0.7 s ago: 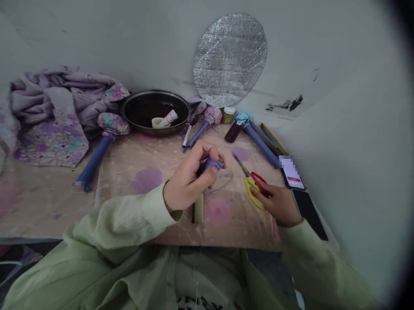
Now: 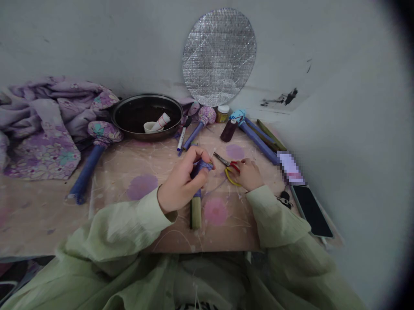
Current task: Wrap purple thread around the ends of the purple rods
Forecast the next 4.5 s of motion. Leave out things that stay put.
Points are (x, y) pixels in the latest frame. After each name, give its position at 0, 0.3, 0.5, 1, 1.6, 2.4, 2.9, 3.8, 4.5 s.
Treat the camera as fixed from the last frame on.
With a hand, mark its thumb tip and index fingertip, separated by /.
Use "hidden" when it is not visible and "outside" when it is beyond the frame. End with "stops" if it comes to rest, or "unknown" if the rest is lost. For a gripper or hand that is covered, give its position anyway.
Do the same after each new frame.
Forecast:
left hand: (207, 169)/(208, 164) (207, 169)/(209, 164) (208, 170)/(210, 166) (210, 171)/(211, 166) (211, 171)/(211, 167) (210, 178)/(216, 170) (212, 178)/(216, 173) (211, 176)/(213, 169) (213, 173)/(211, 168)
right hand: (232, 169)/(235, 165) (221, 170)/(216, 168) (216, 169)/(212, 170) (215, 170)/(214, 173) (215, 170)/(214, 174) (219, 172)/(217, 176) (219, 176)/(220, 180) (219, 168)/(218, 171) (218, 168)/(216, 172)

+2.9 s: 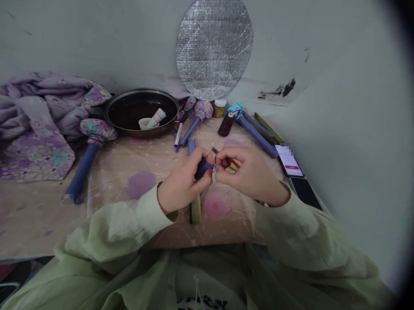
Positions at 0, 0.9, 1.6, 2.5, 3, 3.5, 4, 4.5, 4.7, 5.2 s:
left hand: (211, 172)/(214, 166) (210, 170)/(211, 162) (212, 166)/(210, 161) (206, 167)/(208, 161) (208, 170)/(210, 162) (211, 168)/(210, 163) (204, 162)/(206, 160) (205, 165)/(206, 159) stops
right hand: (218, 169)/(219, 173) (218, 161)/(217, 165) (217, 161)/(214, 165) (216, 164)/(212, 158) (216, 160)/(214, 165) (216, 161)/(215, 167) (218, 164)/(216, 170) (210, 173)/(206, 173) (210, 174)/(208, 174) (219, 172)/(216, 169)

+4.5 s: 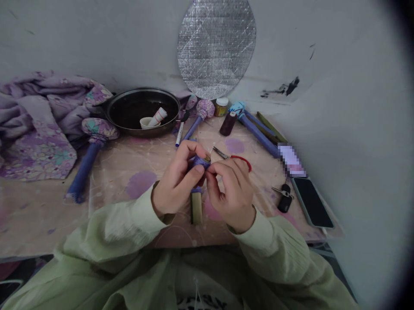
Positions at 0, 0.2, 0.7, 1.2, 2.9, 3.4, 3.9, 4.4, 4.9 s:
purple-wrapped bamboo rod: (197, 166) (198, 167) (198, 167) (198, 167) (181, 199) (179, 195) (178, 192) (177, 190) (181, 191)
scissors with red and yellow handles: (230, 158) (230, 158) (230, 158) (230, 158) (234, 163) (247, 163) (239, 154) (233, 148) (233, 148)
left hand: (204, 166)/(205, 161) (205, 167)/(206, 160) (206, 169)/(207, 163) (203, 169)/(207, 161) (212, 166)/(206, 147) (206, 161)/(202, 143) (204, 157)/(199, 139) (203, 154)/(198, 137) (206, 157)/(199, 139)
right hand: (209, 174)/(206, 175) (210, 175)/(207, 175) (218, 173)/(216, 171) (214, 172)/(211, 170) (238, 178)/(237, 160) (266, 159)/(255, 165) unknown

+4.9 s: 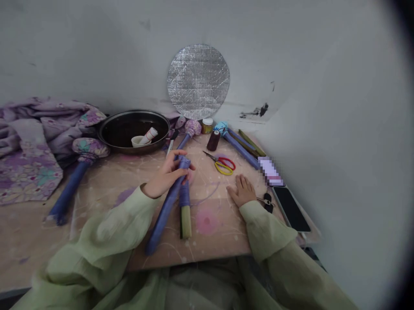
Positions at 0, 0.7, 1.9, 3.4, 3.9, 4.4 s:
purple-wrapped bamboo rod: (169, 203) (174, 214) (189, 198) (156, 194) (155, 197) (164, 205)
left hand: (191, 171)/(186, 156) (201, 183)/(199, 170) (206, 188)/(200, 185) (149, 179)/(156, 175) (154, 181)/(158, 174) (167, 197)/(170, 178)
right hand: (230, 188)/(237, 177) (202, 174)/(198, 168) (221, 169)/(217, 163) (204, 176)/(202, 175) unknown

